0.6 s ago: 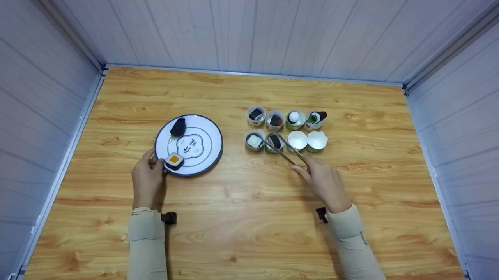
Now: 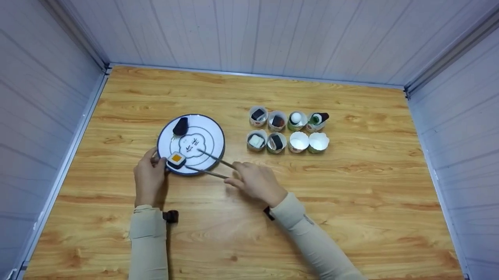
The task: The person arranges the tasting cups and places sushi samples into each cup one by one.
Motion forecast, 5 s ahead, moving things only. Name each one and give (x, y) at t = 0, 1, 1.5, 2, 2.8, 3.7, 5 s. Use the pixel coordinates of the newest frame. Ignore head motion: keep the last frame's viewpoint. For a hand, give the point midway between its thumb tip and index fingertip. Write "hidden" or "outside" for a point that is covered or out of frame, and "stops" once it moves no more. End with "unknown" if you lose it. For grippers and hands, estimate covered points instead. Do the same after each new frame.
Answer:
metal tongs: (215, 166) (198, 166) (218, 160) (283, 155) (320, 154) (262, 134) (201, 133)
square sushi piece with orange center: (176, 159) (177, 159) (195, 149) (262, 137) (299, 140) hidden (298, 142)
right hand: (228, 174) (209, 174) (230, 168) (289, 162) (324, 167) (270, 143) (209, 142)

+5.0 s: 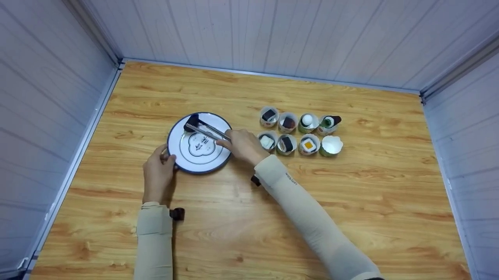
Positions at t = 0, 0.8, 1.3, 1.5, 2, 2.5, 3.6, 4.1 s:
metal tongs: (211, 132) (277, 138) (351, 154) (356, 158) (350, 158) (348, 158) (277, 151) (231, 151)
dark cone-shaped sushi piece: (192, 123) (257, 126) (333, 135) (339, 139) (331, 145) stops
right hand: (219, 141) (289, 154) (356, 170) (362, 176) (355, 176) (355, 176) (285, 158) (245, 156)

